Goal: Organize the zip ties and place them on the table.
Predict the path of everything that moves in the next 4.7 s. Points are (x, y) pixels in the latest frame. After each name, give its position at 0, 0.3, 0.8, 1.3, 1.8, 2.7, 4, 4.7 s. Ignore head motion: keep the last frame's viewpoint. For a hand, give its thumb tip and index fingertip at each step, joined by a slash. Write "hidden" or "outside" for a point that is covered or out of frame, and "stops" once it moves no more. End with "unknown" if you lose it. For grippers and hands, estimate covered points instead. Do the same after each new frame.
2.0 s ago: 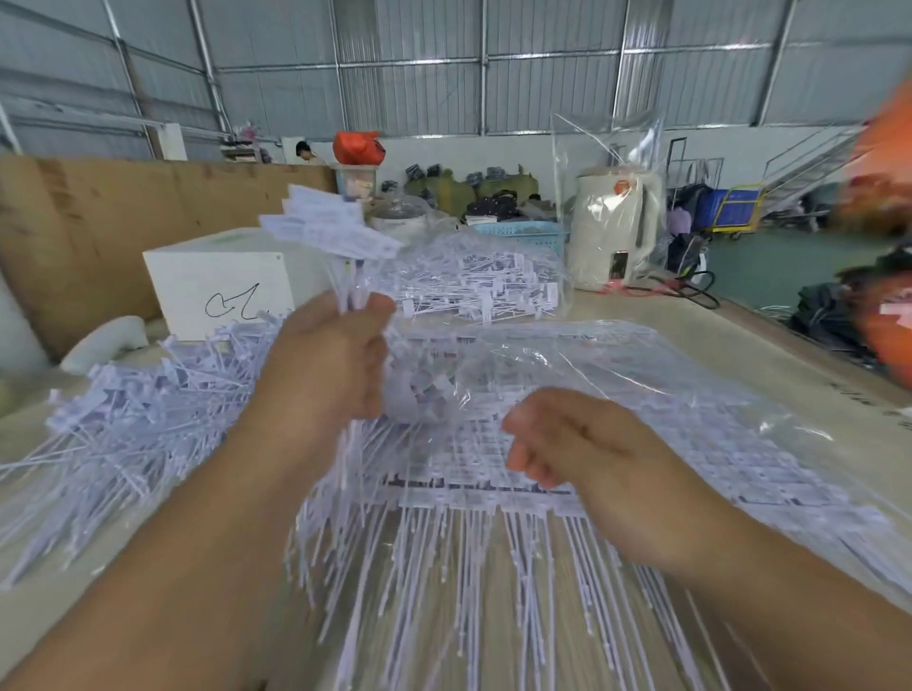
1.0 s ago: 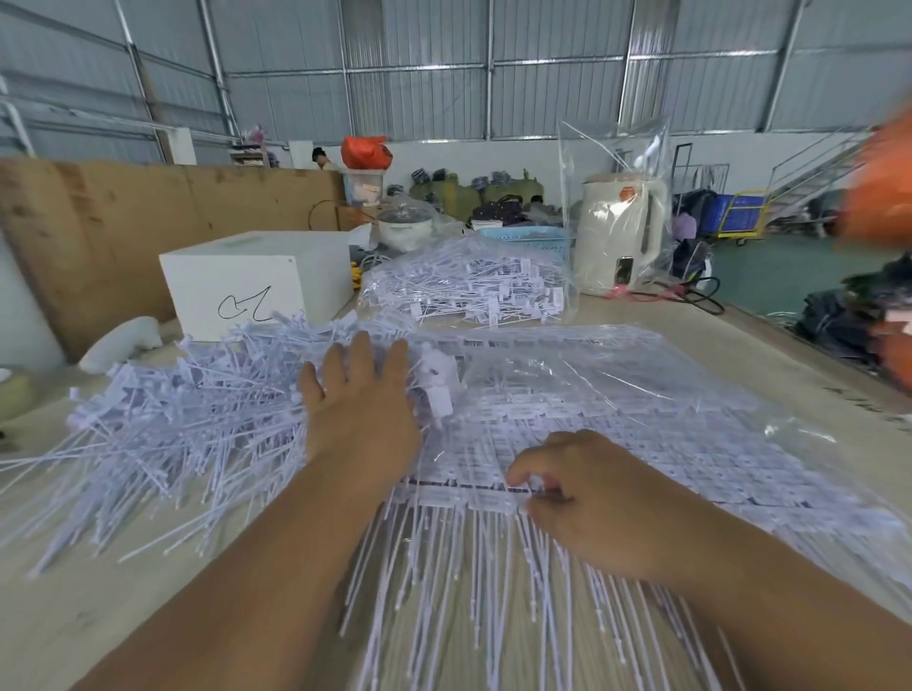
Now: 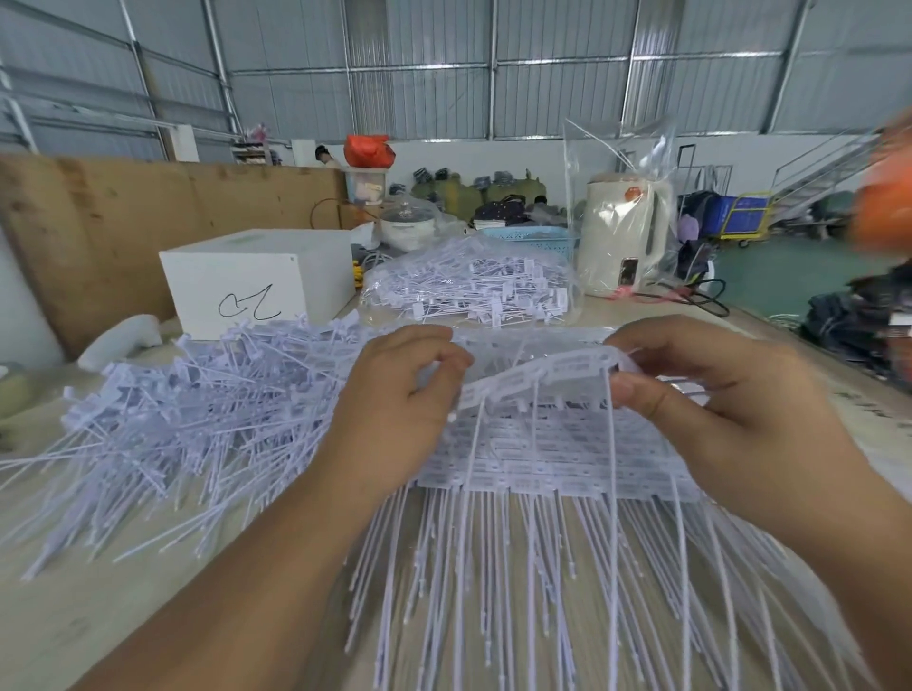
strip of white zip ties: (570, 370) (566, 366) (550, 403) (558, 371) (574, 350) (561, 360) (529, 403) (542, 417)
left hand: (452, 357)/(475, 369) (495, 325)/(475, 373) (523, 388)/(500, 383) (487, 340)/(486, 347) (471, 296)/(490, 327) (481, 360)/(496, 351) (494, 353)/(524, 374) (516, 335)/(571, 386)
right hand: (612, 379)/(595, 356) (591, 380)/(593, 379) (581, 436)/(545, 394) (587, 396)/(549, 337) (601, 362)/(614, 353) (585, 379)/(597, 380) (531, 397)/(544, 445) (527, 417)/(514, 448)

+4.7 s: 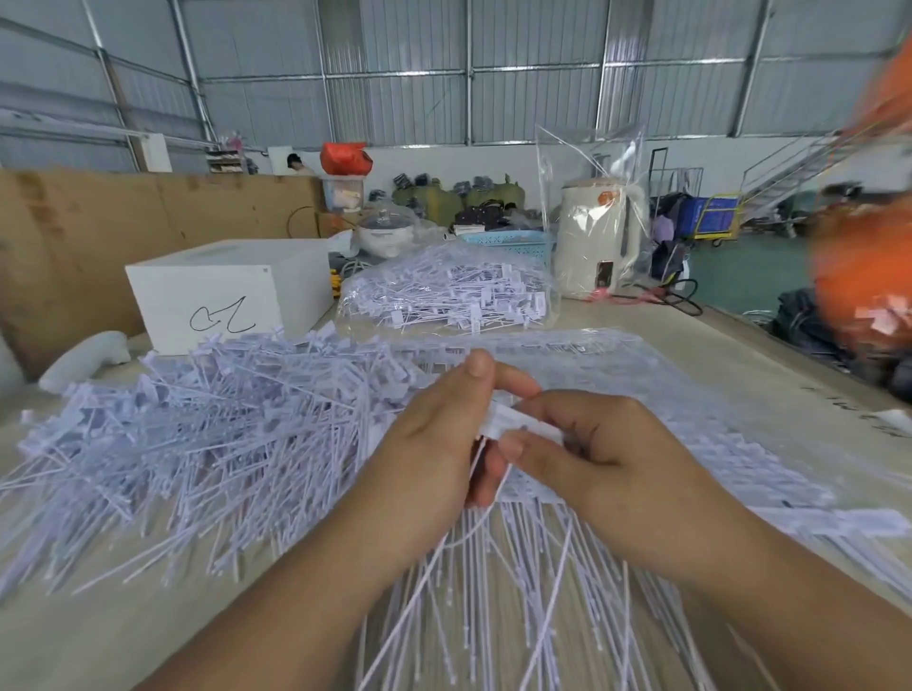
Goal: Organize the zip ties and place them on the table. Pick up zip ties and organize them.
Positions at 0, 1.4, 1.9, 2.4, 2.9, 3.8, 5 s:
strip of white zip ties: (513, 427) (511, 455) (508, 445) (562, 383) (496, 426) (531, 402) (468, 414)
left hand: (484, 346)/(542, 394) (545, 399)/(559, 434) (552, 420)/(526, 438) (476, 364)/(462, 379) (506, 397)/(502, 411) (498, 366)/(513, 406) (478, 369)/(479, 404)
right hand: (499, 428)/(487, 459) (513, 440)/(511, 335) (511, 446)/(520, 481) (553, 375)/(563, 396) (513, 426)/(495, 425) (526, 398)/(536, 398) (544, 376)/(587, 413)

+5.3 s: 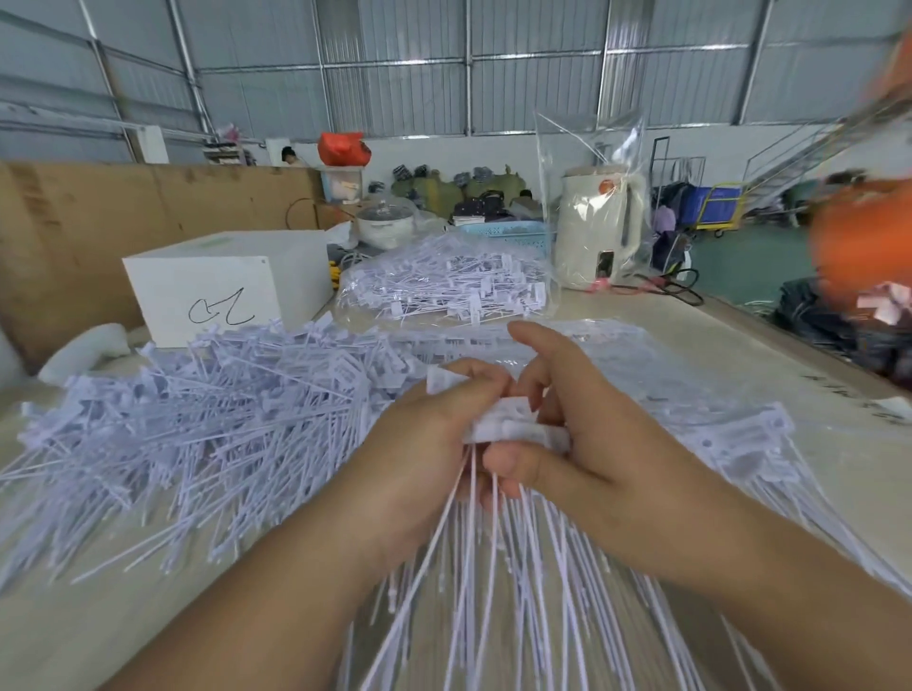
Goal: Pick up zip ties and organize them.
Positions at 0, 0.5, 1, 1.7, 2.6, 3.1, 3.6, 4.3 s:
strip of white zip ties: (502, 427) (486, 414) (495, 414) (501, 401) (495, 413) (498, 427) (491, 416) (496, 435)
left hand: (513, 376)/(525, 401) (519, 418)/(507, 406) (528, 403)/(506, 392) (513, 366)/(520, 377) (508, 369)/(525, 396) (545, 397)/(547, 422) (505, 379)/(505, 392) (546, 421)/(547, 424)
right hand: (486, 454)/(499, 327) (499, 421)/(507, 308) (519, 423)/(559, 438) (525, 407)/(517, 391) (526, 375)/(550, 421) (499, 458)/(489, 373) (509, 399)/(549, 444) (488, 442)/(482, 377)

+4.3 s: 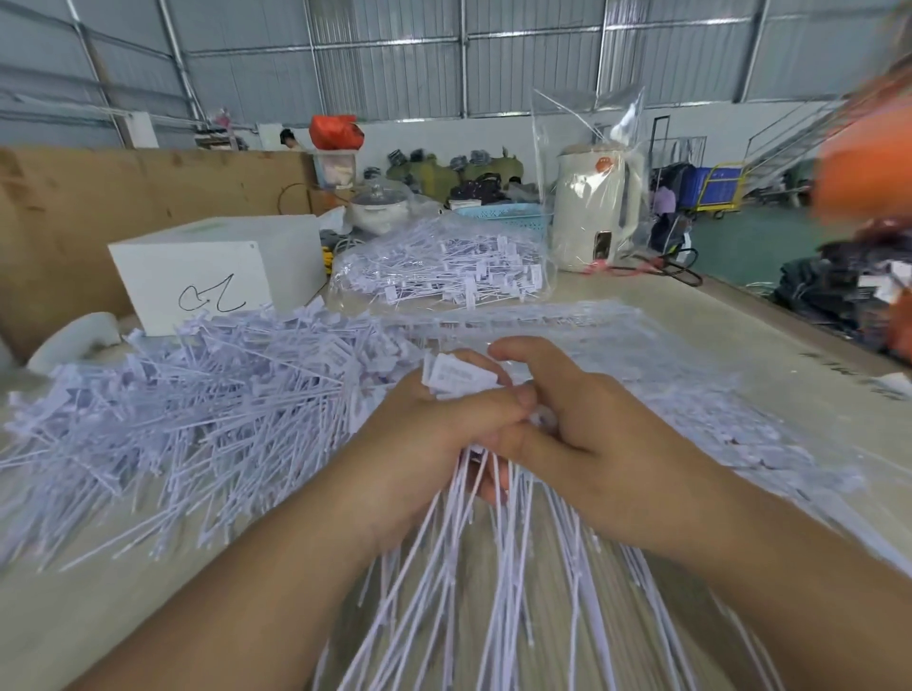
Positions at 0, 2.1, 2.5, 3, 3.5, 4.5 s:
strip of white zip ties: (484, 413) (450, 377) (464, 344) (446, 341) (361, 377) hidden
strip of white zip ties: hidden hidden hidden hidden (492, 464) (506, 393)
left hand: (535, 398)/(537, 402) (484, 323)/(475, 301) (483, 325)/(413, 268) (499, 327)/(513, 355) (348, 357)/(301, 334) (416, 372)/(426, 387)
right hand: (476, 420)/(470, 355) (422, 432)/(410, 370) (451, 406)/(444, 426) (442, 452)/(420, 420) (485, 428)/(477, 431) (551, 377)/(536, 390)

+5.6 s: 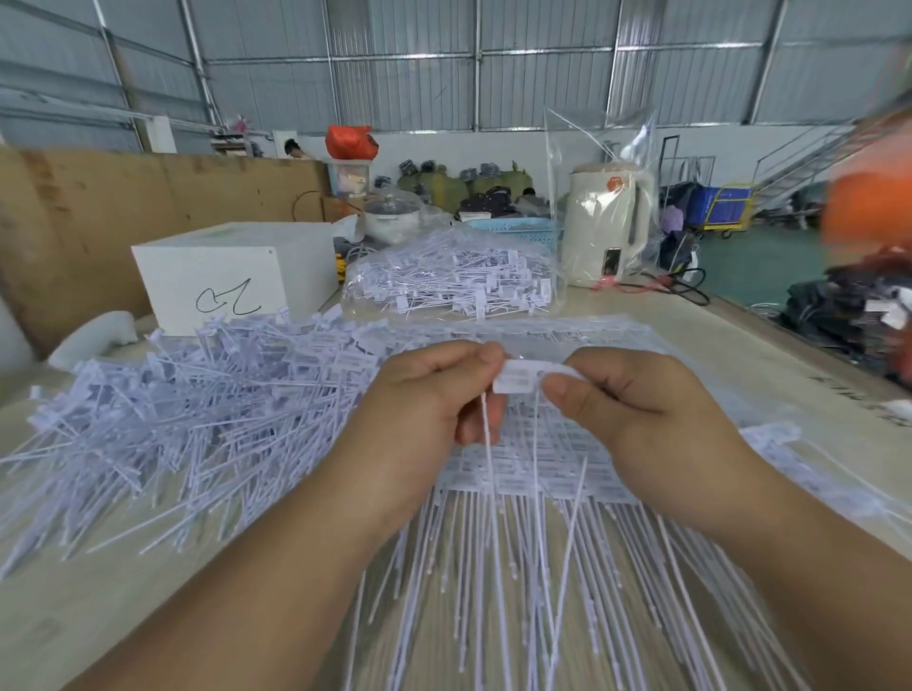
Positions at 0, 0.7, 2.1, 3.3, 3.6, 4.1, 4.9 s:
strip of white zip ties: (524, 382) (534, 418) (512, 430) (523, 393) (531, 364) (528, 411) (524, 394)
left hand: (508, 350)/(514, 397) (546, 368)/(554, 414) (517, 396)/(522, 414) (503, 361)/(507, 396) (462, 334)/(470, 362) (519, 353)/(547, 386) (504, 366)/(522, 369)
right hand: (544, 373)/(591, 426) (534, 411)/(595, 454) (502, 419)/(529, 413) (530, 397)/(553, 417) (541, 356)/(551, 377) (509, 426)/(517, 355) (509, 402)/(563, 431)

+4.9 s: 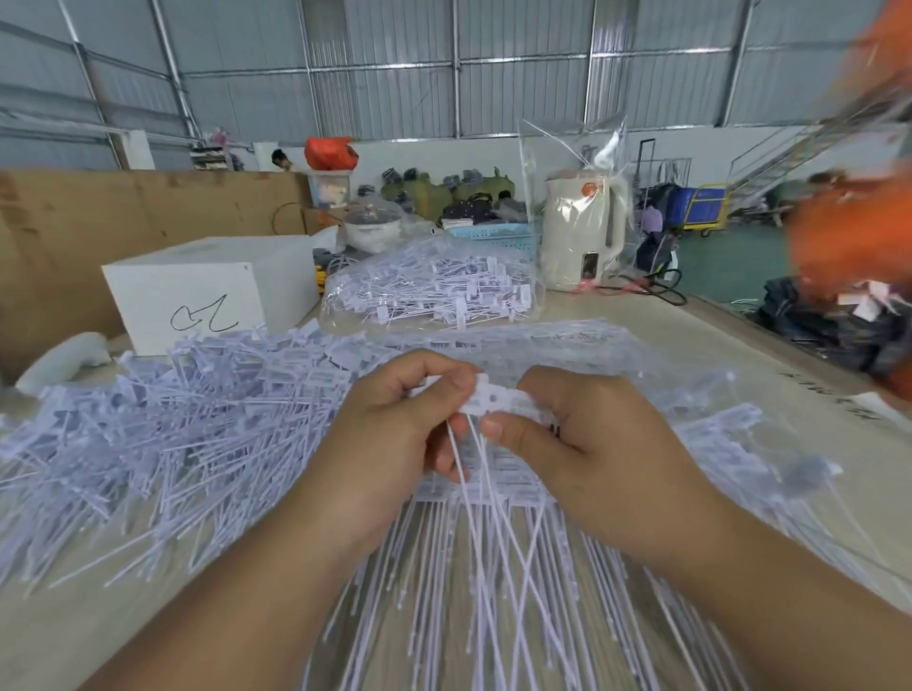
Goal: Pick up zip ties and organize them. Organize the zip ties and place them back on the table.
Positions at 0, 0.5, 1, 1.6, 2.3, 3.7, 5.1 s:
strip of white zip ties: (492, 406) (478, 390) (489, 427) (500, 423) (454, 382) (464, 394) (429, 364)
left hand: (472, 378)/(491, 380) (449, 364)/(467, 370) (514, 423)/(506, 407) (510, 419)/(504, 392) (455, 355)/(449, 355) (455, 375)/(444, 343) (381, 329)/(371, 324)
right hand: (479, 414)/(533, 441) (500, 378)/(520, 377) (463, 455)/(457, 369) (497, 441)/(572, 451) (530, 350)/(579, 388) (518, 391)/(545, 390) (516, 415)/(506, 361)

